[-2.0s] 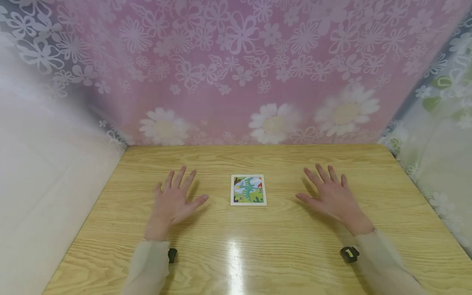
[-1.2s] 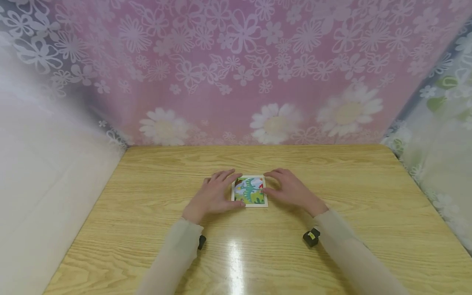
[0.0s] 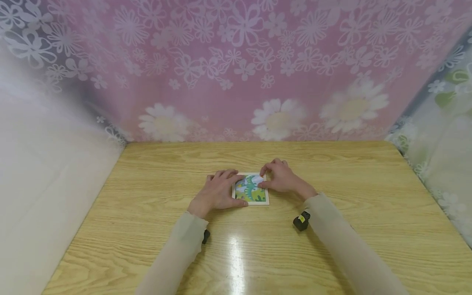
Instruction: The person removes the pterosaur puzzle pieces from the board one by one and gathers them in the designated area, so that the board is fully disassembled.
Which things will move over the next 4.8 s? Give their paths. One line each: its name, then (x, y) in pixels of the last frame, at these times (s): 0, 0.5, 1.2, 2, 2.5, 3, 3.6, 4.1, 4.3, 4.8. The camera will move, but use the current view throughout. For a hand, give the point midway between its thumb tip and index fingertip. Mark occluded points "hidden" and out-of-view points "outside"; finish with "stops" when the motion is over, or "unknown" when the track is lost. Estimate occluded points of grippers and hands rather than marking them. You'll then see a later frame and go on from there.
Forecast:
pale blue and white corner puzzle piece: (259, 179) (258, 178) (258, 179) (258, 178) (258, 178) (257, 177) (259, 176) (281, 173) stops
left hand: (252, 189) (252, 189) (255, 187) (259, 183) (259, 184) (259, 184) (259, 184) (259, 189) stops
right hand: (264, 182) (264, 180) (263, 179) (264, 179) (263, 179) (264, 177) (268, 172) (287, 170) stops

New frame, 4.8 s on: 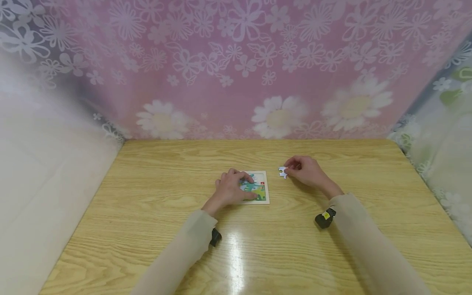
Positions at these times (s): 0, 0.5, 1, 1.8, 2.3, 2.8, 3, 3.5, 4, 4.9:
teal and green puzzle piece with red spot: (260, 186) (260, 186) (260, 186) (260, 186) (259, 187) (259, 186) (259, 185) (259, 185) (266, 184) (297, 174)
right hand: (289, 169) (290, 169) (276, 181) (267, 187) (267, 186) (267, 184) (267, 184) (266, 183) (274, 179) (306, 171)

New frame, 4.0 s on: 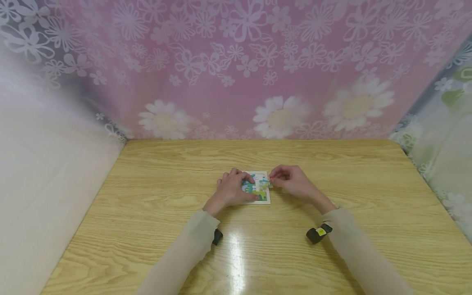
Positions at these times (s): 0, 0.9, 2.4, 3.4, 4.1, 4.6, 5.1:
teal and green puzzle piece with red spot: (267, 184) (299, 174) hidden (299, 173) stops
right hand: (275, 179) (307, 171) (289, 180) (267, 194) stops

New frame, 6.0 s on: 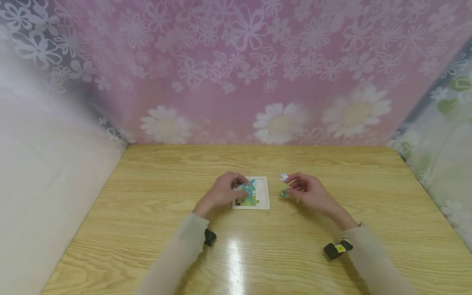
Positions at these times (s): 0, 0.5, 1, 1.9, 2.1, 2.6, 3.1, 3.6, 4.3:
green corner puzzle piece: (285, 192) (305, 184) (315, 179) hidden hidden (315, 178) stops
right hand: (290, 187) (311, 179) (320, 175) (309, 173) (298, 176) (275, 179) (263, 182) stops

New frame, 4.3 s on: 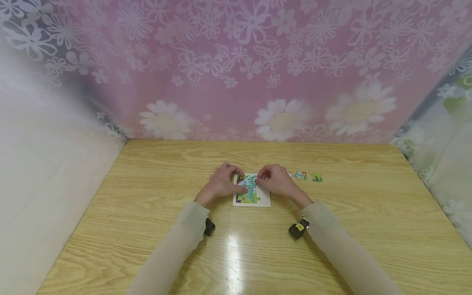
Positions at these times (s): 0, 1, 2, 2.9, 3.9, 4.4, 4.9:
puzzle piece with teal wing tip and sky: (251, 179) (250, 178) (257, 179) (285, 190) (286, 191) hidden hidden
left hand: (251, 183) (251, 183) (251, 183) (251, 191) stops
right hand: (262, 180) (258, 178) (265, 176) (292, 187) (295, 187) (278, 184) (263, 181)

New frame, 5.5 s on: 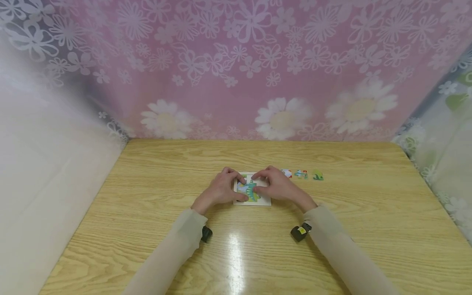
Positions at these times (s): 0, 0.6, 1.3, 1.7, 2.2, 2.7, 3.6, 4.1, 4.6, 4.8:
teal pterosaur body puzzle piece: (251, 188) (251, 188) (251, 187) (252, 186) (251, 184) (263, 180) (302, 189) stops
right hand: (257, 184) (256, 185) (256, 184) (257, 183) (259, 181) (270, 173) (308, 182) stops

